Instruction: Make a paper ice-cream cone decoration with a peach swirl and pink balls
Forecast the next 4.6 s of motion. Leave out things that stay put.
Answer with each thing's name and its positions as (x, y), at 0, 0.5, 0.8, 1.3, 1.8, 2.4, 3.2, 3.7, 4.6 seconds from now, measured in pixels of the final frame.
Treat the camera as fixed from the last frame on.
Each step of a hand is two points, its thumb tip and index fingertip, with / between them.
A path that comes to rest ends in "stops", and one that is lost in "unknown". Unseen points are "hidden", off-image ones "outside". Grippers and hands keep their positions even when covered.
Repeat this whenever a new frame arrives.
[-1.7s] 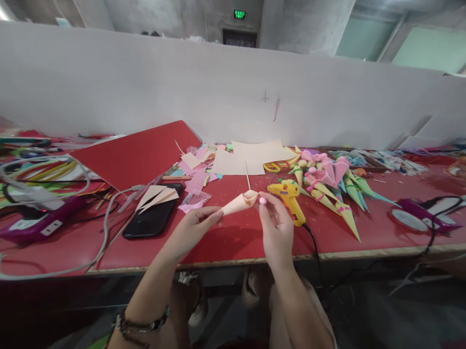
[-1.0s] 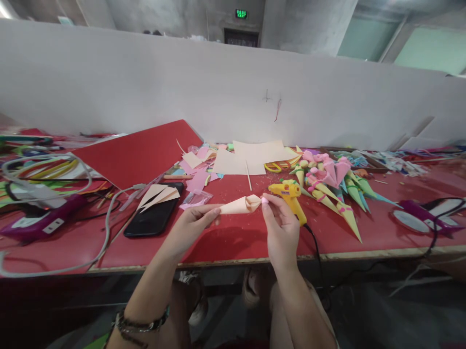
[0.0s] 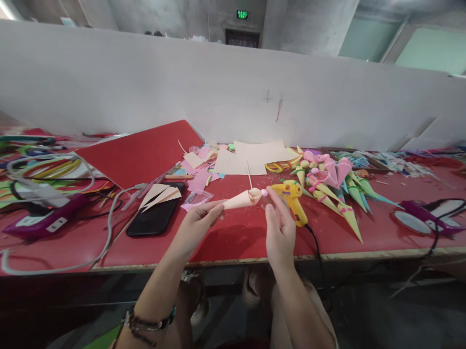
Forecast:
peach paper ice-cream cone: (242, 200) (242, 198) (241, 206) (235, 211) (234, 213) (229, 221) (230, 222) (228, 211) (235, 210)
pink clay ball: (264, 193) (263, 191) (259, 199) (258, 205) (258, 207) (251, 221) (253, 220) (249, 207) (259, 206)
left hand: (223, 207)/(223, 219) (224, 206)/(223, 219) (228, 209)/(220, 228) (223, 207)/(217, 227) (223, 207)/(220, 224) (223, 208)/(209, 234) (225, 211)/(213, 234) (221, 204)/(208, 229) (219, 203)/(222, 221)
right hand: (269, 205)/(269, 188) (263, 207)/(265, 187) (262, 205)/(258, 196) (259, 208)/(255, 202) (258, 208)/(254, 205) (249, 229)/(244, 213) (251, 233)/(247, 216) (254, 225)/(253, 206) (261, 207)/(261, 206)

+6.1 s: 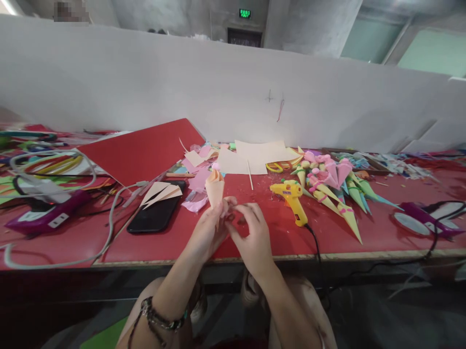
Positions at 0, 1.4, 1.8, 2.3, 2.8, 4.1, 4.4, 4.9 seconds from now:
peach paper ice-cream cone: (215, 190) (233, 197) (229, 197) (215, 191) (227, 196) (231, 197) stops
pink clay ball: (216, 167) (241, 177) (237, 175) (220, 169) (233, 174) (239, 175) stops
scrap of pink clay: (232, 207) (239, 207) (241, 210) (228, 203) (237, 209) (241, 211) stops
left hand: (223, 202)/(223, 219) (240, 208)/(234, 223) (240, 210)/(239, 219) (228, 199)/(229, 207) (237, 204)/(238, 212) (241, 206)/(239, 217) stops
right hand: (230, 222)/(228, 210) (245, 216)/(238, 208) (246, 217)/(237, 214) (275, 202)/(270, 202) (265, 204)/(260, 205) stops

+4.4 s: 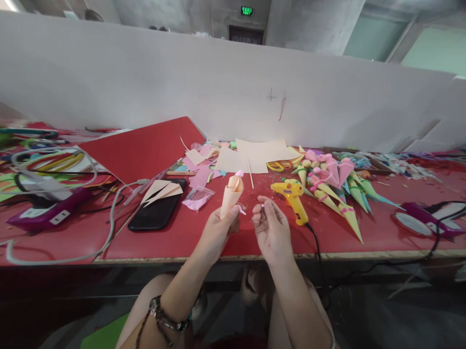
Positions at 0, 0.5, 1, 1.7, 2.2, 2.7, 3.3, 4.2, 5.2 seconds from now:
peach paper ice-cream cone: (232, 196) (232, 196) (232, 196) (233, 196) (234, 196) (244, 201) (247, 204) (243, 207) (232, 197)
pink clay ball: (240, 174) (240, 174) (239, 174) (241, 174) (241, 175) (252, 181) (259, 184) (261, 190) (241, 176)
scrap of pink clay: (242, 209) (242, 210) (242, 210) (242, 210) (243, 211) (252, 217) hidden hidden (243, 210)
left hand: (241, 205)/(241, 214) (241, 205)/(241, 215) (241, 205)/(241, 215) (242, 205)/(239, 216) (242, 205)/(241, 215) (251, 212)/(247, 223) (255, 216)/(248, 228) (252, 221)/(250, 227) (241, 205)/(233, 222)
right hand: (263, 202)/(261, 200) (263, 203)/(260, 201) (268, 201)/(262, 202) (264, 206)/(265, 204) (263, 205)/(264, 200) (266, 204)/(264, 201) (258, 207)/(255, 205) (254, 210)/(254, 210) (245, 213)/(239, 209)

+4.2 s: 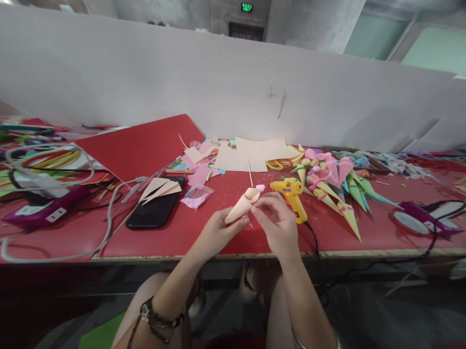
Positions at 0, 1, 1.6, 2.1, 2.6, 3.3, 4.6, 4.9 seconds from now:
peach paper ice-cream cone: (242, 206) (232, 195) stops
pink clay ball: (260, 188) (240, 174) stops
left hand: (251, 219)/(249, 225) (240, 204)/(232, 220) (241, 204)/(233, 220) (241, 203)/(233, 218) (241, 202)/(241, 213) (241, 203)/(242, 214) (243, 205)/(234, 218) (243, 204)/(231, 220)
right hand: (254, 208)/(254, 208) (245, 212)/(238, 207) (243, 213)/(236, 208) (257, 207)/(250, 206) (258, 203)/(259, 204) (253, 204)/(250, 199) (247, 210)/(240, 209) (250, 207)/(249, 209)

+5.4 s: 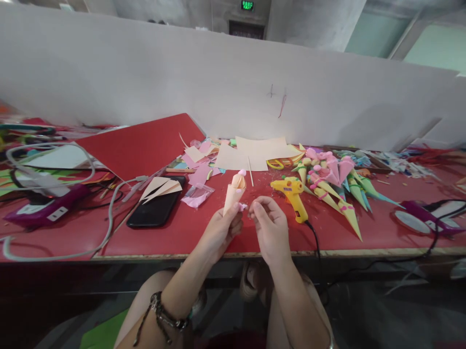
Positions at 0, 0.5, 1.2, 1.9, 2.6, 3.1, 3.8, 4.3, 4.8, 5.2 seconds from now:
peach paper ice-cream cone: (234, 194) (236, 195) (234, 195) (231, 194) (231, 194) (232, 194) (232, 194) (237, 196) (240, 198) (245, 200)
pink clay ball: (242, 173) (245, 174) (242, 173) (239, 171) (239, 172) (239, 172) (240, 172) (245, 174) (249, 176) (254, 179)
scrap of pink clay: (243, 207) (245, 208) (243, 205) (242, 205) (242, 206) (242, 206) (243, 206) (246, 209) (250, 211) (254, 215)
left hand: (243, 202)/(240, 216) (245, 203)/(237, 219) (245, 205)/(234, 219) (244, 202)/(237, 216) (243, 203)/(237, 216) (243, 202)/(234, 217) (243, 202)/(234, 217) (247, 205)/(240, 218) (251, 207)/(247, 219) (255, 211)/(248, 223)
right hand: (255, 203)/(255, 205) (255, 204)/(251, 204) (251, 209)/(243, 207) (256, 203)/(258, 203) (259, 202)/(258, 196) (259, 203)/(258, 199) (256, 204)/(255, 197) (256, 205)/(257, 202) (261, 203)/(263, 199) (260, 203)/(259, 201)

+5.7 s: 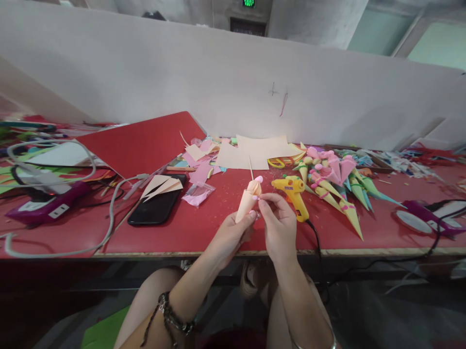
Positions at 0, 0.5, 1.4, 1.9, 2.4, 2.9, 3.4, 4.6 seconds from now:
peach paper ice-cream cone: (248, 201) (248, 201) (250, 203) (252, 205) (249, 202) (232, 192) stops
pink clay ball: (258, 179) (259, 179) (263, 181) (265, 183) (262, 181) (240, 169) stops
scrap of pink clay: (257, 215) (257, 215) (258, 223) (260, 225) (256, 219) (244, 204) stops
left hand: (259, 211)/(251, 224) (259, 212)/(250, 224) (264, 220)/(252, 231) (265, 223)/(253, 232) (257, 215)/(251, 228) (243, 200)/(235, 216) (245, 203)/(233, 217) (247, 202)/(239, 216)
right hand: (261, 201)/(260, 200) (262, 202)/(260, 199) (262, 202)/(265, 189) (262, 202)/(266, 189) (261, 204)/(264, 188) (245, 210)/(241, 200) (250, 209)/(241, 203) (263, 200)/(265, 198)

